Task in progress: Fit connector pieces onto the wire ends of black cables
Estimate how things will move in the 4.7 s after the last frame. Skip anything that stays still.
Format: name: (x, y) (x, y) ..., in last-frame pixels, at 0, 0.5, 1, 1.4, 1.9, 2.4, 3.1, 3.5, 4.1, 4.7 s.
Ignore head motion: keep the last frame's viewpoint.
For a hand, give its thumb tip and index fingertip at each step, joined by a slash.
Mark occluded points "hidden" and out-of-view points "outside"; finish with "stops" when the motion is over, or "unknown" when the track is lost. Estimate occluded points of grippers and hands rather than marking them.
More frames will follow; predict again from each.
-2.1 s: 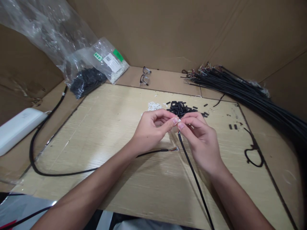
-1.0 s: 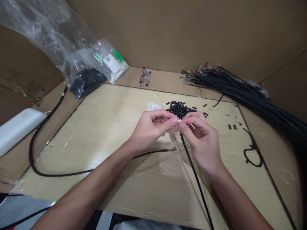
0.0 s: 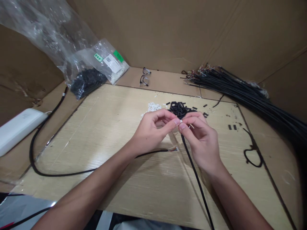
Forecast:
small white connector housing: (181, 121) (180, 120) (180, 121) (180, 121) (180, 122) (180, 122) (179, 121) (178, 119) (173, 114) (171, 117)
left hand: (187, 124)/(178, 124) (190, 123)/(179, 125) (190, 123)/(179, 126) (190, 124)/(178, 126) (190, 126)/(178, 128) (190, 126)/(176, 128) (191, 125)/(177, 126) (188, 121)/(176, 122) (185, 117)/(173, 113) (183, 123)/(175, 118)
right hand: (180, 123)/(179, 128) (180, 124)/(180, 129) (180, 124)/(180, 129) (180, 124)/(180, 129) (179, 125)/(180, 129) (179, 124)/(179, 128) (179, 124)/(178, 127) (179, 122)/(178, 123) (176, 123)/(180, 125) (180, 119)/(182, 122)

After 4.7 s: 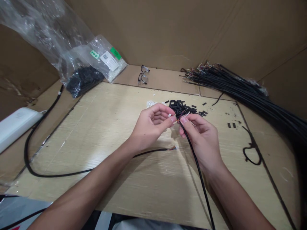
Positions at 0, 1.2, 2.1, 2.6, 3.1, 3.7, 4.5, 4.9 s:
left hand: (181, 121)/(174, 116) (179, 119)/(180, 115) (179, 120)/(177, 120) (180, 121)/(177, 120) (184, 117)/(177, 122) (180, 118)/(178, 120) (180, 114)/(177, 119) (182, 115)/(176, 125)

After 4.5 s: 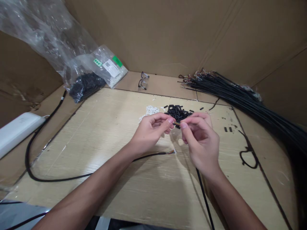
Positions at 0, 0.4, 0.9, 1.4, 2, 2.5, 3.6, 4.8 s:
black cable with colored wire ends: (200, 178) (198, 177) (198, 176) (198, 179) (197, 178) (197, 182) (196, 176) (190, 178)
left hand: (178, 120)/(175, 124) (179, 120)/(174, 130) (179, 120)/(172, 131) (178, 120)/(171, 131) (176, 121)/(174, 124) (179, 122)/(173, 128) (178, 124)/(174, 129) (181, 123)/(172, 133)
right hand: (181, 122)/(181, 125) (181, 124)/(179, 125) (182, 125)/(181, 125) (184, 128)/(180, 127) (182, 126)/(181, 126) (184, 127)/(179, 127) (180, 125)/(179, 128) (174, 130)/(177, 134)

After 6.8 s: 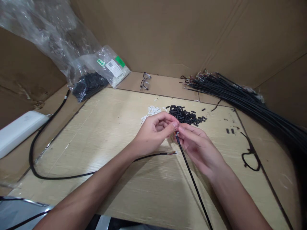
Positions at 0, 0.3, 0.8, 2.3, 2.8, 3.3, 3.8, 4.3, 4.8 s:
black cable with colored wire ends: (193, 179) (193, 179) (194, 179) (197, 180) (197, 180) (198, 179) (196, 180) (199, 180) (196, 181)
small white connector housing: (174, 121) (172, 119) (169, 116) (167, 124) (174, 121) (175, 122) (177, 123) (177, 123) (181, 125)
left hand: (181, 124)/(179, 125) (180, 125)/(178, 126) (175, 117)/(171, 121) (185, 129)/(172, 128) (183, 125)/(178, 122) (181, 125)/(177, 126) (184, 127)/(176, 126) (186, 126)/(177, 133) (189, 128)/(179, 132)
right hand: (175, 127)/(175, 128) (176, 126)/(177, 127) (171, 133)/(181, 124) (174, 130)/(177, 132) (177, 127)/(178, 131) (175, 129)/(176, 133) (178, 128)/(177, 131) (182, 127)/(182, 128) (181, 130)/(177, 132)

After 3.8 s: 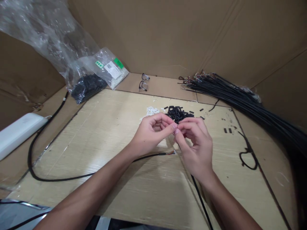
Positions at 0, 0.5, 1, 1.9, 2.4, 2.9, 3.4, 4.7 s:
black cable with colored wire ends: (193, 179) (197, 179) (193, 180) (191, 181) (190, 180) (191, 180) (190, 179) (187, 181)
left hand: (182, 127)/(174, 127) (183, 126)/(175, 133) (186, 128)/(176, 132) (184, 125)/(177, 130) (179, 123)/(174, 126) (180, 127)/(175, 124) (176, 126)/(175, 127) (179, 124)/(173, 128)

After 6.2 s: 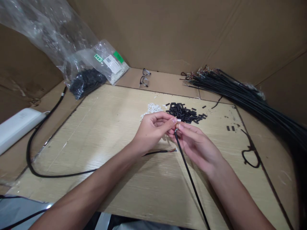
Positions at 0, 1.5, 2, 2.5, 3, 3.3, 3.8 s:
right hand: (175, 125)/(172, 124) (179, 123)/(179, 123) (178, 123)/(178, 127) (177, 125)/(178, 126) (179, 123)/(180, 127) (177, 123)/(178, 129) (179, 124)/(177, 123)

